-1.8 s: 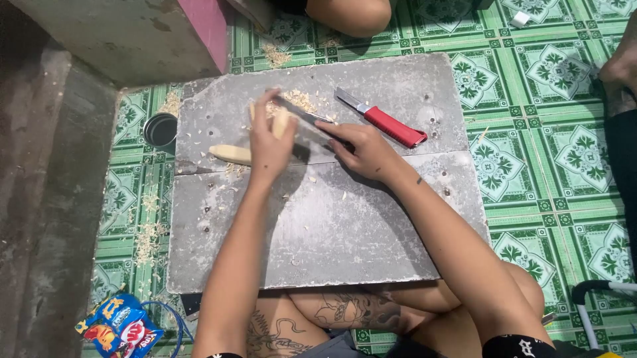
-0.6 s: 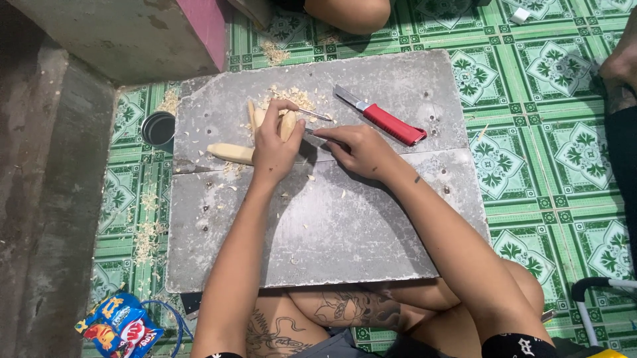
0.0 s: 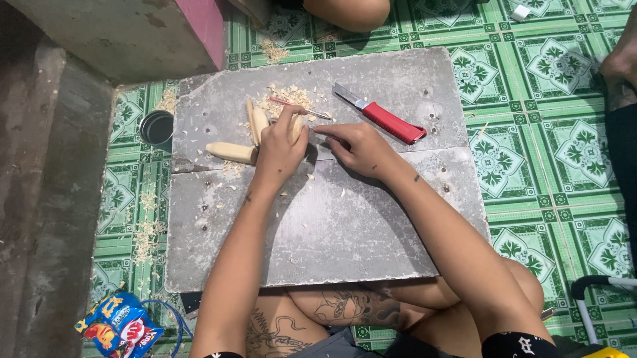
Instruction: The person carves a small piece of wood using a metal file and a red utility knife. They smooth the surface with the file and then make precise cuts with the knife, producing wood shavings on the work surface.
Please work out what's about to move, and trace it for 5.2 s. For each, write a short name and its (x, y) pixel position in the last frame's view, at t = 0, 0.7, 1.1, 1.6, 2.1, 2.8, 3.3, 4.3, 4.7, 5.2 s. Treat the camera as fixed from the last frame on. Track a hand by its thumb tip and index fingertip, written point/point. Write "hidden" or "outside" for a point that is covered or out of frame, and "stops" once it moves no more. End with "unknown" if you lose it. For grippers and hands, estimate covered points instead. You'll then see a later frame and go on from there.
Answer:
small carved wood piece: (296, 127) (291, 131) (305, 135) (306, 137) (300, 133) (310, 140) (311, 138) (292, 128) (291, 129) (296, 132)
flat black file: (318, 135) (314, 126) (317, 126) (318, 126) (322, 122) (319, 129) (318, 128) (323, 121) (323, 121) (317, 126)
left hand: (306, 130)/(306, 117) (294, 136)/(295, 122) (312, 138)/(313, 123) (311, 139)/(313, 122) (311, 140)/(314, 122) (321, 145)/(324, 125) (321, 144)/(325, 122) (303, 131)/(301, 118) (302, 127)/(299, 116) (301, 138)/(302, 125)
right hand: (327, 137)/(313, 127) (335, 128)/(319, 116) (337, 124)/(321, 117) (339, 121)/(323, 115) (347, 115)/(329, 112) (341, 121)/(325, 121) (338, 123)/(323, 120) (346, 117)/(330, 114) (345, 117)/(329, 113) (339, 124)/(323, 118)

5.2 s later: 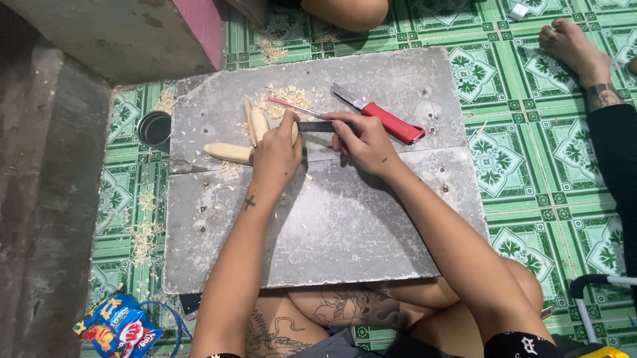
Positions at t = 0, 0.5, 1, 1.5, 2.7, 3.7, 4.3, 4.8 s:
small carved wood piece: (294, 132) (303, 137) (300, 136) (295, 134) (301, 137) (301, 137) (297, 136) (306, 138)
left hand: (299, 138)/(300, 125) (313, 142)/(313, 129) (311, 142)/(310, 126) (305, 139)/(304, 124) (308, 142)/(309, 129) (303, 144)/(306, 130) (298, 143)/(300, 129) (308, 145)/(310, 131)

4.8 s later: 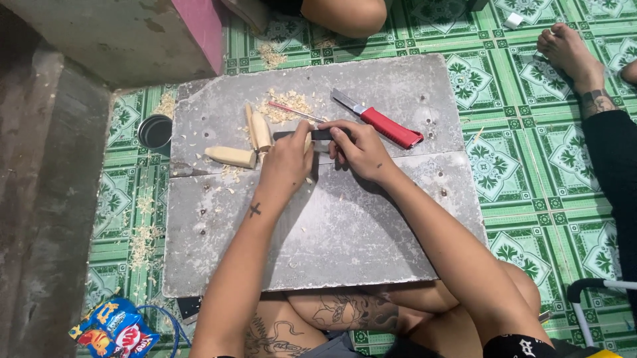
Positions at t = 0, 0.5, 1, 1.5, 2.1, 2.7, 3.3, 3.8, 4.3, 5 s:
small carved wood piece: (308, 142) (295, 139) (299, 140) (300, 141) (297, 141) (292, 140) stops
left hand: (309, 149)/(311, 135) (294, 147)/(298, 133) (303, 150)/(305, 135) (303, 149)/(305, 134) (301, 148)/(302, 134) (297, 148)/(298, 134) stops

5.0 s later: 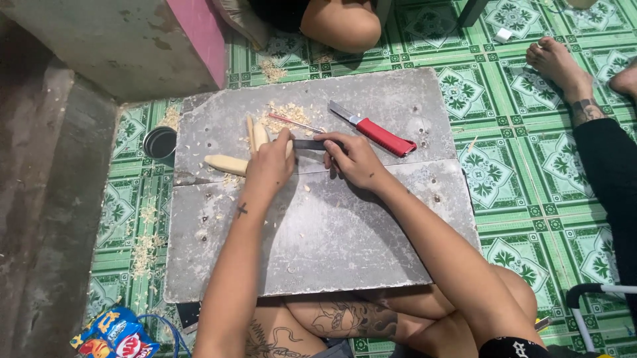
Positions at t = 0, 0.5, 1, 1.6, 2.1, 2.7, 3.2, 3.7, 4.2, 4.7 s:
small carved wood piece: (289, 149) (290, 150) (298, 150) (284, 148) (283, 137) (294, 143) stops
flat black file: (309, 144) (307, 147) (310, 145) (306, 146) (314, 136) (315, 144) (315, 145) (320, 111) (312, 109) (301, 127)
left hand: (291, 155)/(292, 143) (292, 158)/(294, 145) (300, 158)/(304, 147) (286, 154)/(286, 144) (291, 139)/(289, 120) (306, 143)/(301, 133) (306, 143)/(302, 131) (303, 139)/(296, 129) (309, 141)/(305, 127) (311, 144)/(309, 133)
right hand: (327, 142)/(314, 138) (324, 146)/(312, 141) (328, 143)/(314, 139) (326, 145)/(312, 140) (338, 134)/(322, 130) (329, 140)/(315, 137) (327, 143)/(314, 139) (352, 121)/(339, 103) (340, 131)/(335, 104) (323, 147)/(313, 129)

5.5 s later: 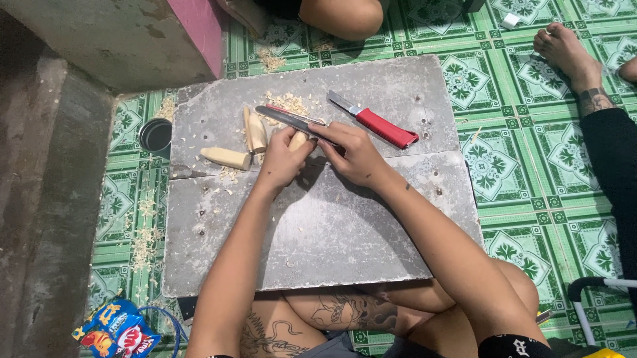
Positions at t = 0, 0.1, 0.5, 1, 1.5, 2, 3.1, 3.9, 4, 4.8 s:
small carved wood piece: (297, 141) (290, 138) (294, 142) (296, 143) (293, 142) (287, 138) (288, 139) (277, 132) (288, 139) (276, 132)
left hand: (313, 142)/(310, 139) (307, 138)/(303, 137) (314, 142)/(311, 138) (313, 145)/(313, 135) (314, 144)/(312, 135) (305, 141)/(302, 133) (309, 140)/(303, 135) (295, 134)/(293, 129) (305, 148)/(302, 142) (291, 135)/(288, 132)

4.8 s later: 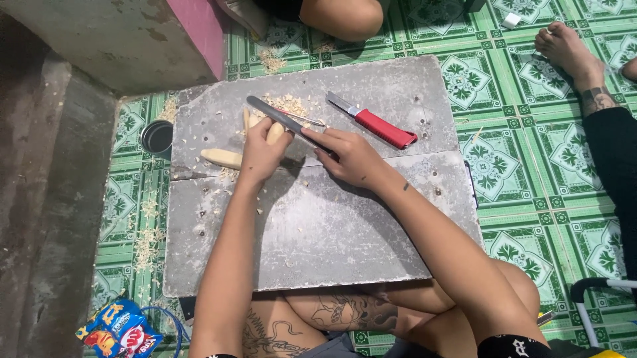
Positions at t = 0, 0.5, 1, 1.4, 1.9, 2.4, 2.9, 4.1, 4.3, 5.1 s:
small carved wood piece: (275, 133) (284, 138) (273, 130) (281, 132) (279, 131) (281, 133) (284, 134) (297, 144) stops
flat black file: (290, 123) (290, 123) (302, 103) (306, 109) (308, 111) (319, 125) (343, 129) (307, 131) stops
left hand: (290, 136)/(288, 133) (305, 145)/(304, 137) (292, 129)/(292, 119) (299, 132)/(299, 119) (293, 127)/(289, 114) (296, 129)/(292, 115) (300, 132)/(296, 117) (313, 144)/(308, 131) (309, 141)/(303, 132) (309, 145)/(303, 137)
right hand: (318, 149)/(303, 130) (319, 150)/(304, 130) (338, 124)/(321, 109) (336, 123)/(321, 110) (336, 123)/(321, 110) (336, 120)/(327, 112) (349, 109)/(340, 112) (319, 141)/(306, 125) stops

